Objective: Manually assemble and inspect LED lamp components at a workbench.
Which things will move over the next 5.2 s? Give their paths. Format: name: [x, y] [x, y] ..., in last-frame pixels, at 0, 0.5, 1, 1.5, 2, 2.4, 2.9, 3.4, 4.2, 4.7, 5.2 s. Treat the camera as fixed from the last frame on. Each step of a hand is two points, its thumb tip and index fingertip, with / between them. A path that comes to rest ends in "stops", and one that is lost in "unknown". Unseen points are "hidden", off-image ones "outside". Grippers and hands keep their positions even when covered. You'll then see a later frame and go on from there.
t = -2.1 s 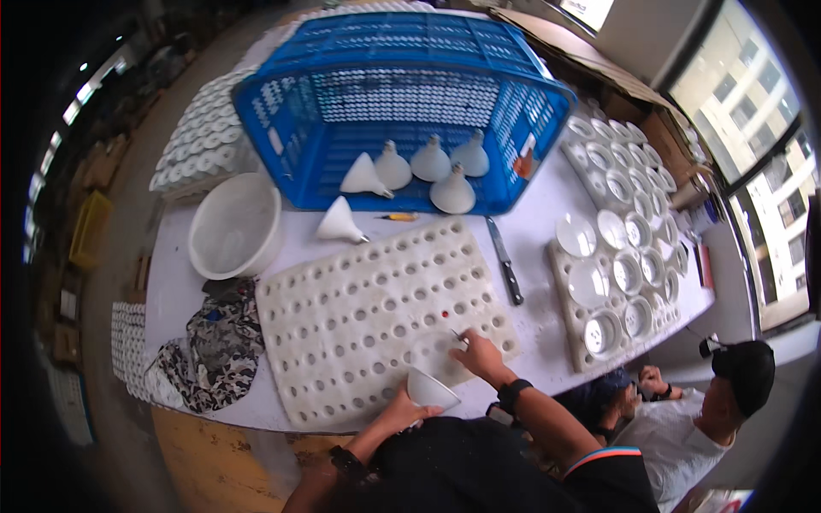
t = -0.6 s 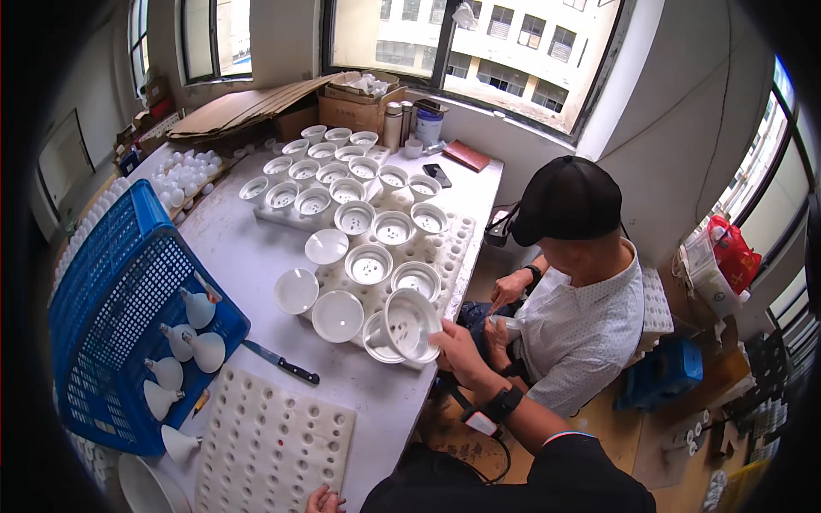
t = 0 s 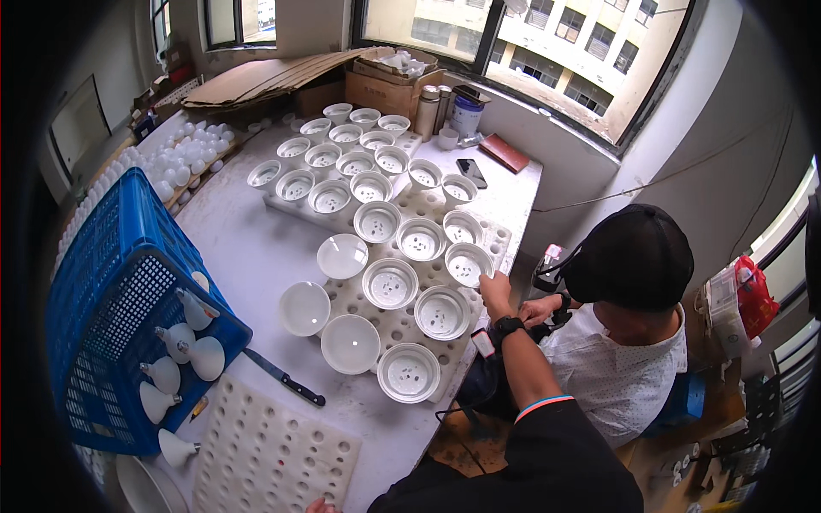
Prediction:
white LED lamp housing: [468, 264] [487, 259] [462, 269] stops
white cone-shaped LED lamp: [176, 448] [176, 448] [185, 452] [176, 456] [172, 464] stops
white cone-shaped LED lamp: [163, 374] [163, 374] [163, 374] [163, 374] [167, 374] [179, 397] [313, 508] outside outside outside outside
clear round lamp lens: hidden hidden hidden hidden hidden hidden [307, 508] outside [326, 512] [329, 511] [331, 505]
thin metal prying tool: hidden hidden hidden hidden [358, 439] [323, 437] [295, 486] [328, 503] [344, 512] outside [340, 505]
left hand: [328, 508]/[323, 499] [308, 503]/[302, 495] [186, 454]/[186, 480] [183, 451]/[171, 475] [162, 370]/[147, 359] [163, 414]/[159, 406] outside outside outside/[300, 512] outside/[301, 511] outside/[303, 506]
right hand: [479, 276]/[479, 278] [500, 272]/[504, 271] [505, 275]/[505, 266] [372, 412]/[368, 410] [366, 443]/[364, 437] [326, 450]/[323, 445] [302, 492]/[309, 499] [328, 512]/[328, 512] [368, 512]/[348, 507] outside/[344, 510] [367, 512]/[346, 502]

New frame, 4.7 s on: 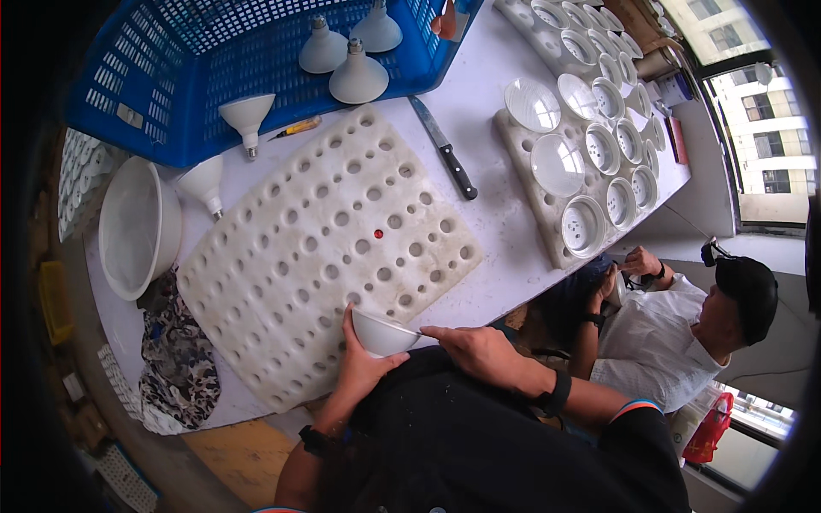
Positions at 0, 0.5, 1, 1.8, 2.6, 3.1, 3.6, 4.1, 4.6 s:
white cone-shaped LED lamp: [382, 333] [390, 330] [390, 331] [328, 368] [372, 327] [687, 189] [694, 175] [673, 179] [667, 168]
clear round lamp lens: [386, 321] [393, 313] [411, 302] [384, 287] hidden hidden hidden hidden hidden
thin metal prying tool: [417, 332] [419, 319] [409, 290] [395, 249] hidden hidden hidden hidden hidden
left hand: [405, 357]/[348, 305] [410, 353]/[355, 301] [410, 356]/[357, 298] [362, 379]/[324, 335] [381, 355]/[364, 318] [413, 314]/[405, 289] [410, 302]/[400, 284] [391, 286]/[379, 274] [263, 163]/[234, 165]
right hand: [447, 347]/[428, 327] [451, 343]/[431, 319] [443, 283]/[435, 272] [408, 272]/[402, 260] [397, 327]/[387, 323] [638, 189]/[635, 182] [668, 190]/[666, 195] [663, 200]/[660, 202] [659, 166]/[656, 165]

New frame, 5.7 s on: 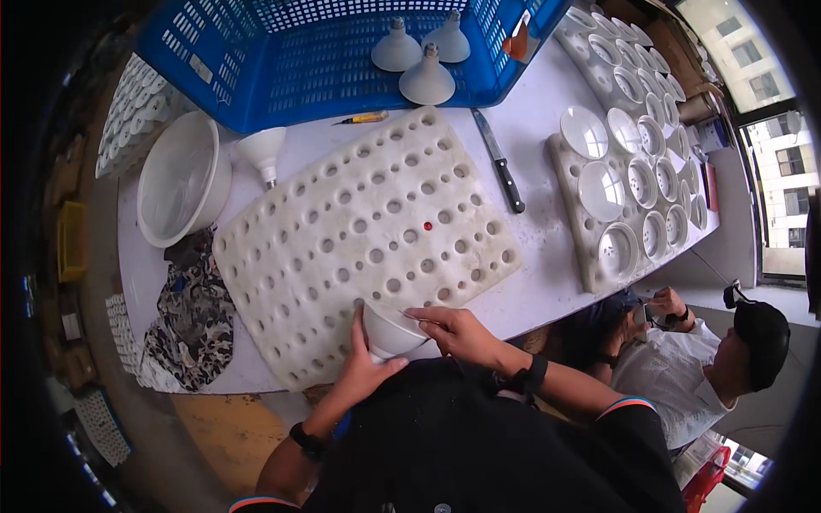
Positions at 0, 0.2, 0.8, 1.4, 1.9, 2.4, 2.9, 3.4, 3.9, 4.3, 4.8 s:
white cone-shaped LED lamp: [391, 333] [393, 342] [386, 353] [384, 351] [405, 369] [408, 368] [425, 375] [433, 364] [419, 356] stops
clear round lamp lens: [396, 318] [398, 333] [390, 341] [386, 340] [423, 363] [447, 365] [478, 375] [485, 366] [469, 354] stops
thin metal prying tool: [408, 315] [406, 324] [418, 356] [413, 364] [450, 367] [476, 382] [492, 390] [500, 342] [479, 324] [488, 333] [487, 337]
left hand: [406, 357]/[366, 303] [409, 371]/[364, 307] [402, 375]/[359, 312] [396, 376]/[349, 316] [423, 402]/[396, 322] [440, 400]/[421, 330] [457, 413]/[458, 332] [484, 374]/[465, 326] [463, 333]/[448, 348] [466, 359]/[445, 322] [464, 351]/[450, 322]
right hand: [425, 326]/[412, 312] [422, 336]/[410, 320] [440, 378]/[427, 355] [439, 387]/[420, 363] [450, 379]/[439, 362] [475, 393]/[469, 377] [500, 408]/[496, 393] [498, 360]/[485, 343] [478, 333]/[461, 337] [482, 353]/[467, 332] [479, 357]/[465, 334]

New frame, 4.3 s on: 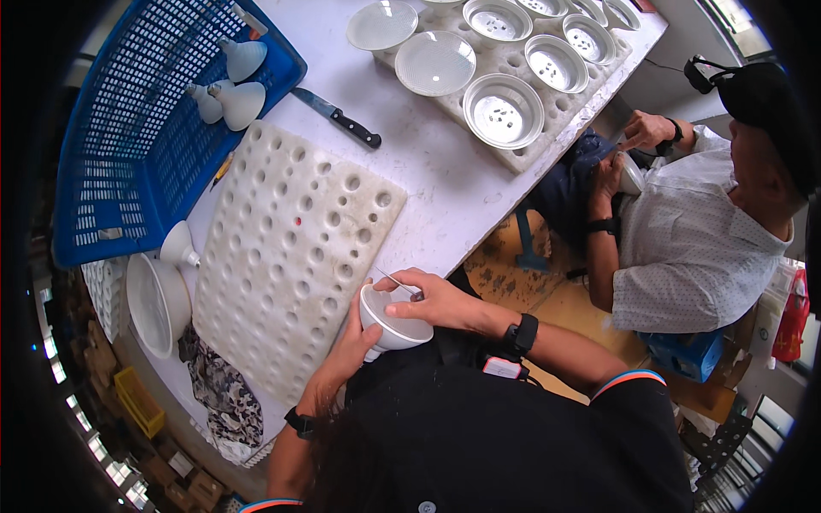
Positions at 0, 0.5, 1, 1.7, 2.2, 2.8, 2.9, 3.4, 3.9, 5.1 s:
white cone-shaped LED lamp: [391, 323] [391, 327] [387, 323] [356, 324] [340, 331] [338, 333] [336, 327] [348, 330] [347, 329] [331, 320]
clear round lamp lens: [395, 313] [394, 316] [393, 310] [351, 302] [335, 314] [334, 315] [333, 311] [350, 323] [349, 321] [333, 304]
thin metal prying tool: [396, 282] [396, 287] [391, 282] [379, 273] [372, 284] [349, 321] [349, 326] [346, 334] [344, 334] [343, 291]
left hand: [377, 322]/[370, 288] [375, 314]/[372, 286] [366, 297]/[380, 288] [305, 302]/[356, 287] [290, 317]/[331, 294] [313, 343]/[351, 333] [314, 341]/[345, 328] [360, 357]/[335, 321] [356, 356]/[337, 324] [346, 339]/[339, 325]
right hand: [389, 309]/[381, 290] [387, 314]/[379, 293] [386, 301]/[383, 287] [383, 285]/[370, 288] [371, 310]/[355, 306] [377, 331]/[361, 316] [377, 339]/[356, 321] [375, 349]/[350, 330] [374, 351]/[349, 328] [345, 313]/[337, 298]

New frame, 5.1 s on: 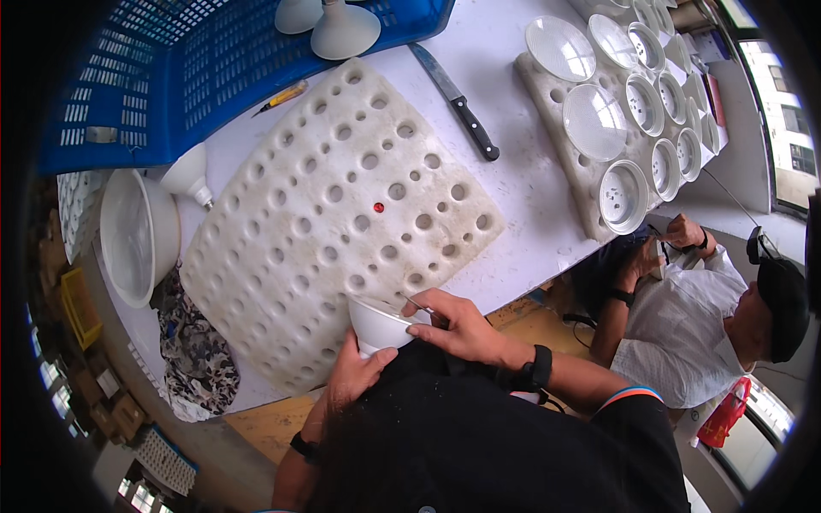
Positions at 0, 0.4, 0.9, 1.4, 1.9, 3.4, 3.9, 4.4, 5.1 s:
white cone-shaped LED lamp: [382, 326] [381, 324] [377, 323] [374, 322] [374, 322] [339, 337] [340, 353] [361, 340] [369, 340]
clear round lamp lens: [389, 309] [385, 308] [381, 306] [379, 305] [379, 306] [339, 334] [340, 352] [363, 323] [373, 325]
thin metal prying tool: [417, 305] [409, 304] [406, 306] [404, 301] [403, 302] [385, 343] [406, 358] [392, 347] [392, 354]
left hand: [394, 349]/[374, 324] [393, 346]/[376, 328] [390, 343]/[378, 330] [389, 343]/[377, 330] [389, 343]/[377, 330] [337, 334]/[325, 302] [358, 351]/[338, 307] [380, 362]/[343, 327] [383, 366]/[343, 326]
right hand: [415, 330]/[407, 310] [412, 325]/[401, 308] [408, 325]/[394, 305] [402, 326]/[395, 302] [405, 327]/[394, 305] [398, 383]/[374, 336] [403, 397]/[379, 361] [426, 364]/[403, 343] [417, 365]/[402, 354]

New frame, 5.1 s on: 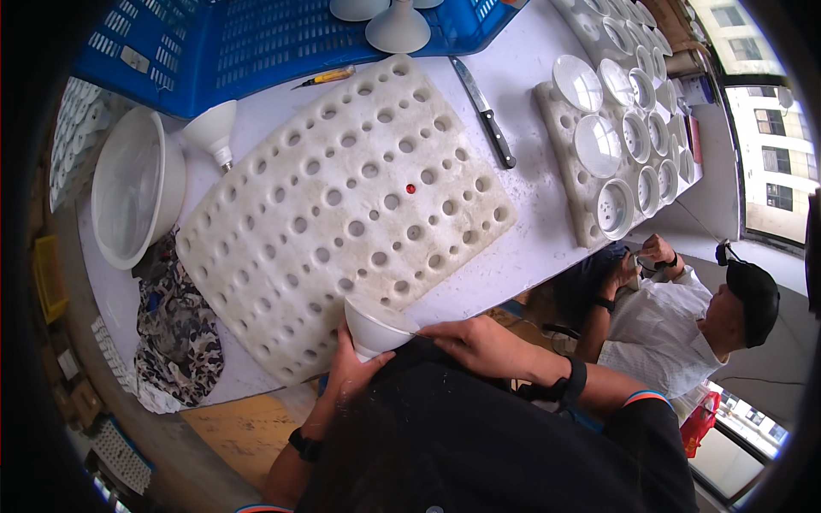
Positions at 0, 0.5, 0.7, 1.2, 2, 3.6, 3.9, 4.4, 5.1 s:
white cone-shaped LED lamp: [376, 328] [388, 332] [391, 328] [391, 323] [385, 323] [377, 317] [373, 313] [331, 282] [470, 287]
clear round lamp lens: [381, 313] [394, 314] [398, 310] [398, 304] [393, 310] [390, 265] [399, 247] [536, 93] [557, 65]
thin metal prying tool: [414, 333] [423, 322] [426, 317] [427, 306] [414, 312] [408, 232] [419, 213] hidden hidden
left hand: [390, 354]/[348, 313] [388, 361]/[350, 311] [391, 359]/[355, 309] [394, 357]/[360, 305] [393, 347]/[354, 280] [389, 338]/[350, 272] [380, 343]/[348, 276] [380, 325]/[370, 303] [525, 337]/[525, 285]
right hand: [440, 344]/[423, 334] [447, 340]/[434, 321] [447, 336]/[437, 318] [448, 302]/[443, 289] [434, 328]/[419, 309] [417, 250]/[419, 241] [425, 236]/[435, 238] [518, 122]/[516, 125] [552, 98]/[539, 101]

